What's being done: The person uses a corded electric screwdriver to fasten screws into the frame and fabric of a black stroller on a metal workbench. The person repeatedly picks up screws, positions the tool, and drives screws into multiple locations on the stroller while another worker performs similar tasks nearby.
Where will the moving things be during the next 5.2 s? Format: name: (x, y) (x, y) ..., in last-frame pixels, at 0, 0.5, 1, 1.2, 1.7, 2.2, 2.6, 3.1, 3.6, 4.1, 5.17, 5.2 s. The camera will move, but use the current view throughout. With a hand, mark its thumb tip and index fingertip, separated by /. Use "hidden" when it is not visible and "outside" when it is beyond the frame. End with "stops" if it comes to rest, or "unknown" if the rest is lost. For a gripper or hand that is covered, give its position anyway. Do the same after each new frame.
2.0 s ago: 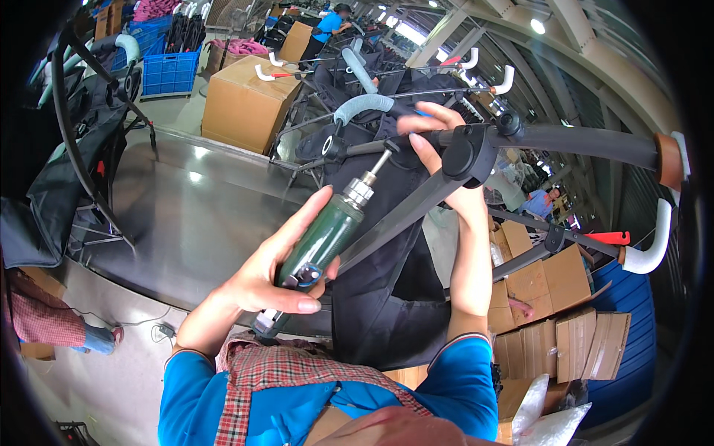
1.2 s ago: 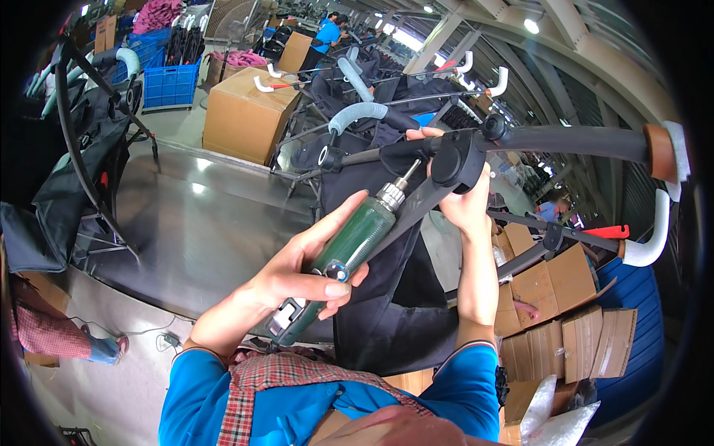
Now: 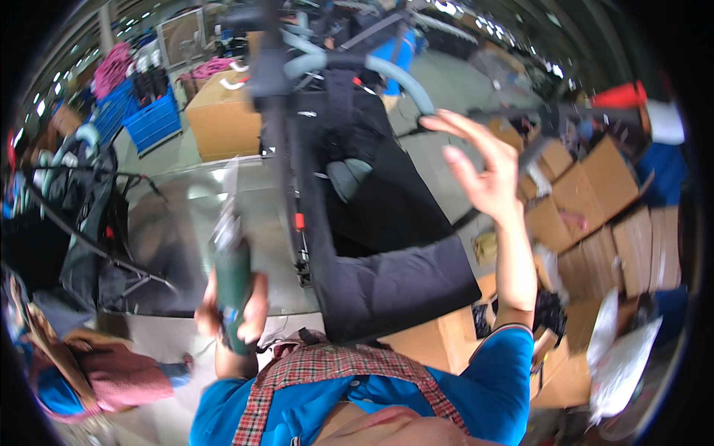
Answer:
green electric screwdriver: (233, 279) (368, 308) (369, 305) (379, 310) (379, 296) (316, 295) (243, 263) (260, 218) (264, 214) (270, 210) (262, 318) (262, 320)
black stroller: (368, 190) (368, 190) (368, 190) (368, 190) (368, 190) (368, 190) (347, 194) (346, 187) (334, 184) (337, 189) (163, 207) (147, 209)
screw with black cap: hidden hidden hidden hidden (443, 191) (373, 184) (264, 132) (273, 115) (275, 114) (286, 109) hidden hidden
left hand: (215, 335)/(231, 224) (359, 355)/(365, 249) (367, 346)/(361, 254) (374, 352)/(371, 263) (387, 357)/(380, 244) (317, 360)/(322, 239) (251, 321)/(241, 201) (276, 249)/(260, 166) (287, 248)/(257, 166) (284, 235)/(262, 159) (273, 320)/(253, 308) (274, 320)/(254, 307)
right hand: (440, 149)/(437, 116) (482, 302)/(482, 298) (468, 320)/(471, 315) (473, 316)/(478, 311) (438, 202)/(442, 183) (377, 188)/(376, 177) (305, 115)/(308, 79) (295, 104)/(287, 84) (299, 106)/(291, 85) (300, 112)/(295, 87) (245, 197)/(249, 193) (247, 199)/(250, 194)

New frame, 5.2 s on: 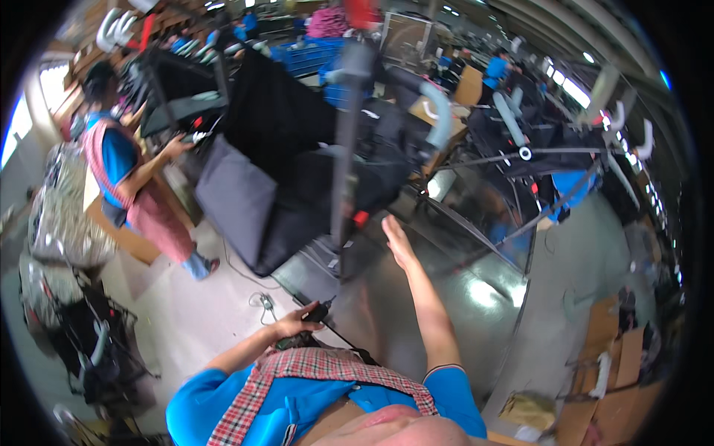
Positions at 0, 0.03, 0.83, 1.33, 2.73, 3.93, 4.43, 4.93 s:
green electric screwdriver: (314, 316) (312, 317) (351, 320) (367, 312) (403, 256) (346, 383) (302, 306) (380, 334)
black stroller: (312, 167) (299, 158) (242, 123) stops
black stroller: (524, 156) (524, 156) (510, 161) (540, 194) (486, 280) (456, 319) stops
screw with black cap: hidden hidden hidden hidden hidden hidden (529, 395) (480, 299)
left hand: (320, 326)/(314, 302) (321, 326)/(315, 302) (363, 326)/(347, 312) (373, 321)/(369, 303) (421, 241)/(412, 251) (360, 390)/(363, 374) (293, 326)/(308, 272) (349, 375)/(412, 301)
right hand: (385, 219)/(389, 217) (385, 222)/(389, 219) (553, 191)/(549, 200) (516, 235)/(509, 254) (520, 311)/(511, 311) outside (522, 396)/(530, 396) (478, 306)/(487, 298)

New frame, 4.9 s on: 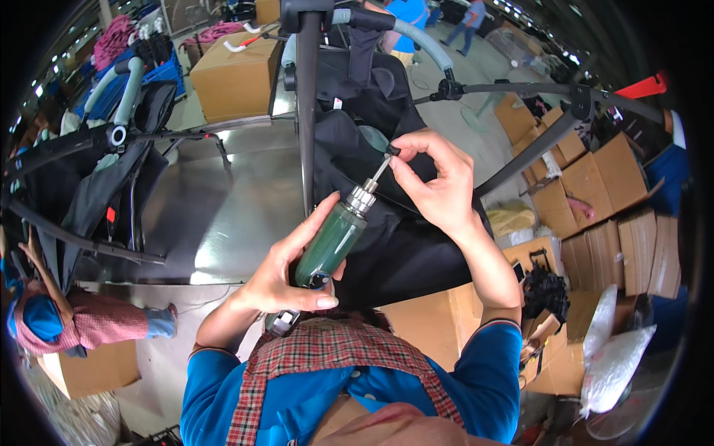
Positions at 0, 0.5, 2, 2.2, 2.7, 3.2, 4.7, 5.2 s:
green electric screwdriver: (329, 248) (299, 236) (238, 233) (243, 223) (273, 170) (297, 153) (451, 307) (452, 301)
black stroller: (385, 190) (385, 190) (346, 140) (340, 130) (357, 135) (369, 137) (387, 170) (387, 170)
screw with black cap: (393, 151) (369, 143) (260, 123) (265, 112) (320, 48) (338, 27) hidden hidden
left hand: (337, 305)/(333, 198) (289, 293)/(305, 180) (236, 286)/(235, 176) (240, 275)/(240, 168) (287, 226)/(275, 115) (313, 207)/(297, 96) (456, 341)/(447, 259) (459, 337)/(448, 260)
right hand: (396, 159)/(398, 145) (372, 171)/(374, 143) (366, 30)/(357, 15) (341, 40)/(337, 17) (351, 31)/(344, 7) (360, 34)/(344, 8) (488, 283)/(491, 276) (487, 285)/(489, 280)

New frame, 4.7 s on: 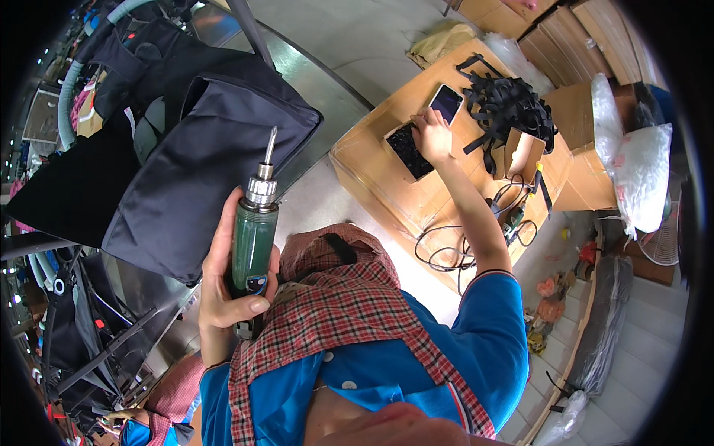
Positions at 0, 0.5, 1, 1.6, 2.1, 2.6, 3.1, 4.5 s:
green electric screwdriver: (253, 252) (253, 243) (253, 248) (186, 263) (125, 289) (114, 287) (93, 277) (84, 241)
black stroller: (167, 145) (167, 145) (167, 145) (167, 145) (167, 145) (167, 145) (158, 133) (128, 138)
screw with black cap: hidden hidden hidden (205, 72) (86, 187) (69, 206) (42, 208) (37, 184)
left hand: (268, 299)/(235, 190) (269, 293)/(240, 188) (273, 287)/(243, 184) (219, 317)/(168, 199) (154, 333)/(106, 240) (137, 335)/(101, 239) (111, 313)/(76, 239) (91, 257)/(68, 206)
right hand: (416, 130)/(413, 120) (416, 133)/(415, 125) (418, 125)/(419, 119) (213, 67)/(204, 60) (72, 178)/(86, 179) (58, 205)/(71, 195) (38, 172)/(27, 169) (47, 158)/(34, 163)

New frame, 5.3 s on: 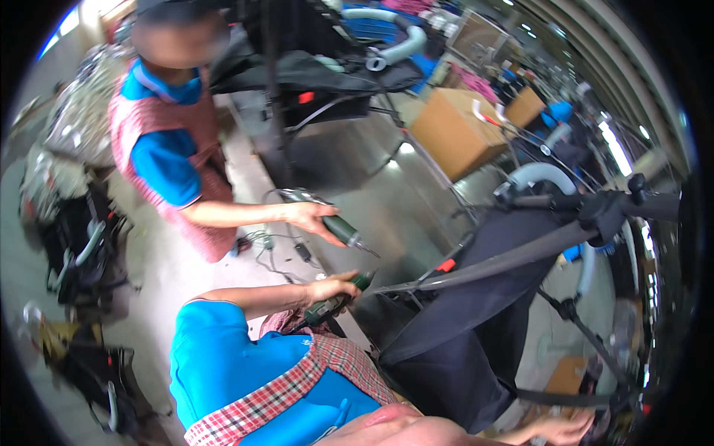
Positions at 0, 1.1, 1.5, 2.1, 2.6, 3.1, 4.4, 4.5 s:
green electric screwdriver: (335, 300) (307, 334) (307, 355) (308, 360) (305, 352) (296, 336) (351, 317) (351, 318)
black stroller: (491, 295) (491, 295) (491, 295) (484, 277) (477, 274) (405, 219) (356, 129) (356, 129)
left hand: (360, 292)/(362, 272) (323, 313)/(322, 308) (318, 336)/(315, 329) (318, 341)/(316, 334) (319, 337)/(318, 329) (312, 321)/(313, 320) (360, 321)/(346, 311) (361, 321)/(349, 311)
right hand: (585, 412)/(592, 404) (468, 396)/(462, 397) (362, 286)/(364, 285) (450, 335)/(450, 333) (501, 339)/(493, 335) (457, 262)/(441, 262) (519, 248)/(512, 255) (513, 255)/(507, 259)

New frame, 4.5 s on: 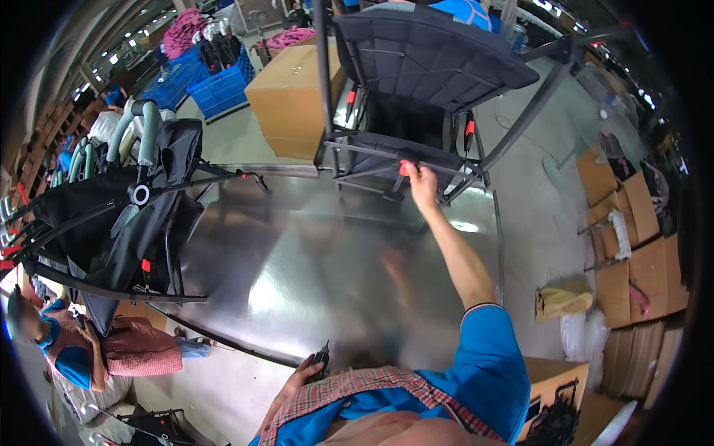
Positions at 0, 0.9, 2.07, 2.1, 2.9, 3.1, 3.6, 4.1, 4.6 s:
green electric screwdriver: (317, 363) (315, 399) (350, 421) (350, 421) (328, 441) (300, 440) (274, 427) (256, 417) (257, 406)
black stroller: (413, 106) (336, 331) (336, 331) (336, 331) (336, 331) (336, 331) (336, 331) (336, 331) (338, 278)
screw with black cap: hidden hidden hidden hidden (431, 415) (381, 408) (340, 392) (276, 364) (276, 353)
left hand: (321, 364)/(317, 356) (314, 409)/(330, 385) (358, 428)/(359, 403) (357, 428)/(357, 403) outside/(354, 415) outside/(327, 412) outside/(295, 399) (243, 441)/(263, 376) (244, 430)/(264, 367)
right hand: (408, 163)/(412, 170) (442, 405)/(452, 396) (452, 408)/(439, 406) (457, 409)/(447, 407) (438, 416)/(436, 414) (385, 408)/(383, 405) (340, 390)/(341, 388) (285, 302)/(297, 277) (262, 267)/(266, 236)

